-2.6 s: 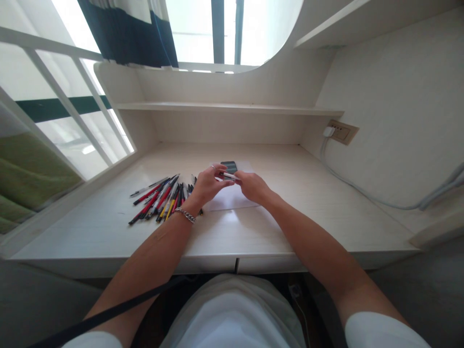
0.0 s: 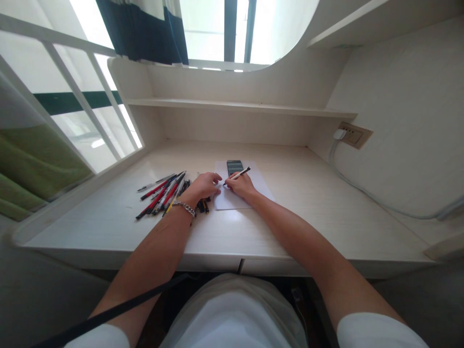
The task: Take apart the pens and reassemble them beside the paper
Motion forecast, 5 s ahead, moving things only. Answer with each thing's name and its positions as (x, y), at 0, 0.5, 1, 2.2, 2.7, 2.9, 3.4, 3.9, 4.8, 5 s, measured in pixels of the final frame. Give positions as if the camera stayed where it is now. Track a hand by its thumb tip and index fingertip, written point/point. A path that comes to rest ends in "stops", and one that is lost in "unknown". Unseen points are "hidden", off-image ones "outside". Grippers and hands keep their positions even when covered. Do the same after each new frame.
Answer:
white pen with black ends: (237, 176) (245, 171) (245, 170) (263, 162) (263, 167) stops
left hand: (219, 192)/(223, 182) (229, 183)/(230, 176) (229, 177)/(229, 177) (226, 173)/(225, 168) (226, 176)/(226, 173) (226, 177)/(227, 174) (226, 177)/(227, 174) (224, 176)/(224, 173) (194, 172)/(192, 173) (203, 177)/(199, 179)
right hand: (228, 182)/(227, 184) (234, 164)/(233, 173) (244, 158)/(243, 169) (266, 169)/(266, 168) (266, 173)/(266, 172) (263, 172)/(266, 173) (264, 170)/(266, 173) (263, 172)/(265, 173) (262, 161)/(263, 170) (249, 163)/(251, 172)

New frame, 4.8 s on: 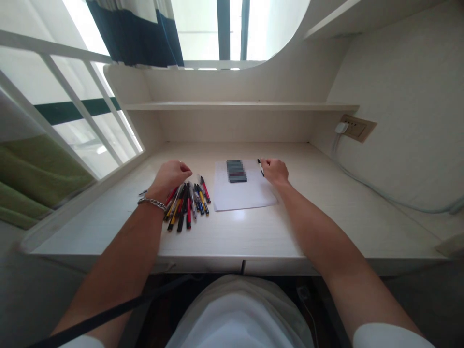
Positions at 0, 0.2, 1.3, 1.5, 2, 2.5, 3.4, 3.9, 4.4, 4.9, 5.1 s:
clear plastic pen: (199, 180) (200, 179) (201, 175) (208, 160) (245, 183) (241, 187) (239, 186) (241, 181) (238, 181) stops
left hand: (192, 174)/(192, 174) (203, 179)/(199, 180) (202, 172)/(197, 174) (210, 157)/(209, 167) (242, 184)/(240, 185) (237, 184)/(237, 184) (231, 182)/(232, 185) (236, 183)/(238, 181) (235, 182)/(235, 184) stops
right hand: (262, 159)/(263, 168) (247, 162)/(251, 171) (243, 167)/(247, 175) (248, 162)/(251, 172) (256, 164)/(258, 170) (252, 176)/(251, 179) (248, 184)/(247, 183) (244, 179)/(249, 189) (242, 179)/(246, 186) (241, 180)/(240, 184) (241, 178)/(240, 181)

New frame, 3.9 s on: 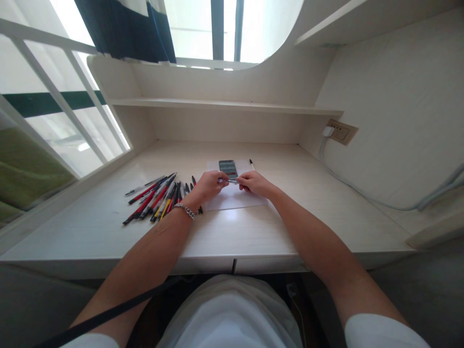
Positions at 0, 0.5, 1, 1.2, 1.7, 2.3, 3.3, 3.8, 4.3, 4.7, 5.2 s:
left hand: (228, 183)/(229, 181) (226, 182)/(227, 184) (225, 181)/(223, 189) (225, 180)/(224, 186) (225, 178)/(226, 181) (225, 179)/(225, 181) (226, 181)/(227, 181) (226, 181)/(226, 181) (225, 180)/(225, 184) (225, 180)/(223, 187) (224, 185)/(231, 180)
right hand: (236, 179)/(240, 189) (234, 179)/(238, 186) (233, 180)/(231, 184) (232, 178)/(231, 181) (237, 174)/(240, 184) (235, 177)/(237, 178) (237, 177)/(240, 184) (236, 177)/(237, 182) stops

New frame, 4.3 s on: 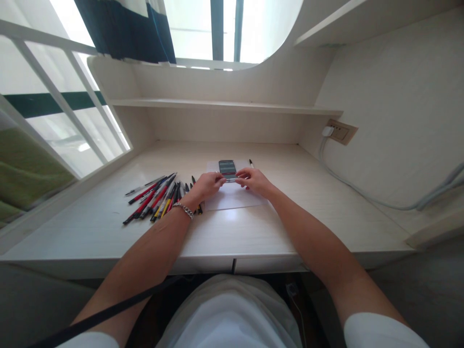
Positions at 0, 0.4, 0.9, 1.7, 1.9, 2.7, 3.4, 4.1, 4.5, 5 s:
clear plastic pen: (231, 180) (230, 180) (230, 180) (232, 181) (231, 180) (221, 180) stops
left hand: (225, 180)/(224, 184) (224, 180)/(223, 188) (223, 185)/(231, 180) (222, 185)/(229, 179) (221, 185)/(229, 180) (214, 184)/(221, 181) (214, 183)/(221, 180) (214, 183)/(221, 181) (215, 183)/(221, 181) (219, 186)/(225, 183)
right hand: (235, 180)/(235, 178) (237, 181)/(236, 179) (235, 182)/(236, 179) (235, 180)/(235, 185) (237, 181)/(236, 179) (244, 178)/(243, 175) (236, 184)/(234, 181) (238, 180)/(235, 180) (235, 187)/(234, 187) (235, 181)/(232, 179)

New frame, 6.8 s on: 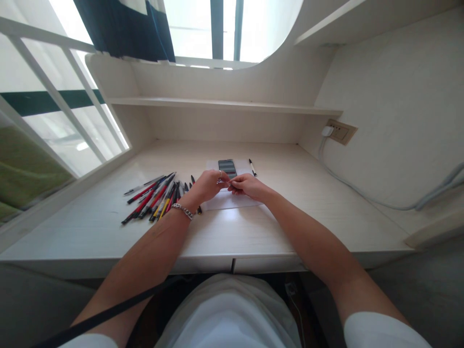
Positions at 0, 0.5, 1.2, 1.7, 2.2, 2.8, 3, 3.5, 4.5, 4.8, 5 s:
left hand: (228, 184)/(229, 184) (224, 184)/(226, 182) (223, 184)/(227, 180) (228, 187)/(231, 182) (228, 186)/(229, 180) (226, 184)/(227, 180) (226, 184)/(227, 180) (230, 189)/(231, 186) (218, 185)/(225, 182) (225, 185)/(227, 183) (231, 186)/(231, 188)
right hand: (230, 182)/(228, 188) (237, 186)/(232, 184) (235, 184)/(231, 182) (230, 190)/(227, 186) (230, 190)/(228, 185) (238, 193)/(232, 189) (238, 189)/(233, 185) (237, 185)/(235, 185) (243, 191)/(242, 189) (242, 194)/(241, 193) (238, 188)/(238, 188)

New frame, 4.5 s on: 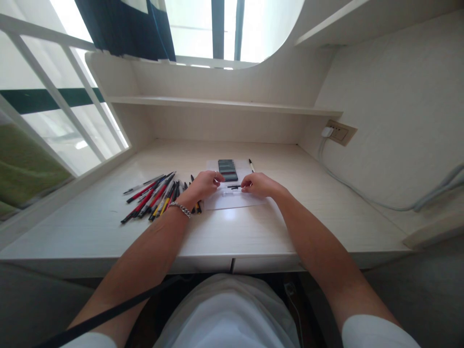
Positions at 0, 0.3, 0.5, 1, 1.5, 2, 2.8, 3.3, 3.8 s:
clear plastic pen: (220, 181) (223, 181) (232, 183) (224, 180) (223, 178) (228, 176) (231, 177) (223, 174) (222, 174)
left hand: (218, 185)/(225, 182) (225, 184)/(227, 183) (231, 186)/(231, 188) (225, 181)/(225, 182) (224, 181)/(224, 180) (228, 183)/(229, 181) (229, 183)/(230, 182) (226, 176)/(225, 176) (224, 175)/(224, 174)
right hand: (243, 190)/(241, 189) (242, 194)/(241, 192) (238, 188)/(237, 187) (238, 188)/(236, 188) (238, 187)/(236, 188) (239, 177)/(237, 175) (235, 179)/(233, 178) (240, 184)/(237, 184) (237, 188)/(235, 189)

